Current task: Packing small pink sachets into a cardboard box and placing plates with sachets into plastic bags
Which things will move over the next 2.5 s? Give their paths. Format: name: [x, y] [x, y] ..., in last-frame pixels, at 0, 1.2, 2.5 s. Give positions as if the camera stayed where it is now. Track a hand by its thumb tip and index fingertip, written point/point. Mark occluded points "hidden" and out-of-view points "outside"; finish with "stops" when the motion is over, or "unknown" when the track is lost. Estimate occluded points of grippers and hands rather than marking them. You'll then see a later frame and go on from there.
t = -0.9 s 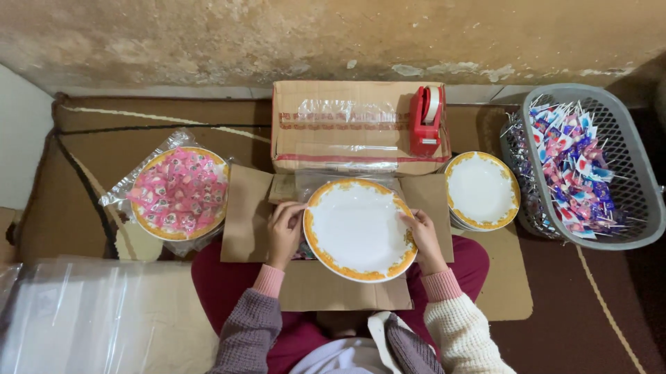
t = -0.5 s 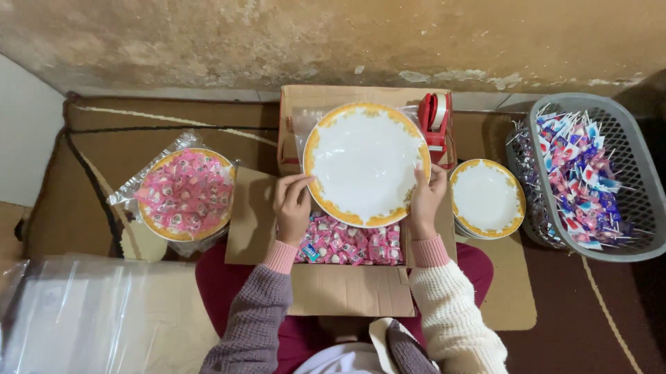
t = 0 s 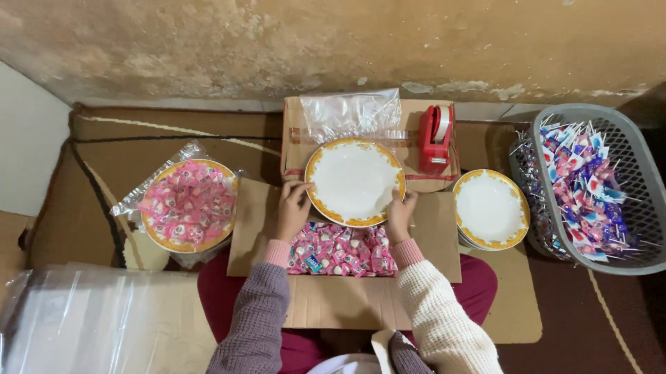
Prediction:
yellow-rimmed white plate in clear plastic bag: [355, 182] [352, 168] [354, 167]
left hand: [308, 199]/[313, 185] [317, 183]/[299, 163] [330, 269]/[330, 253]
right hand: [396, 186]/[403, 189] [385, 185]/[398, 173] [363, 271]/[365, 249]

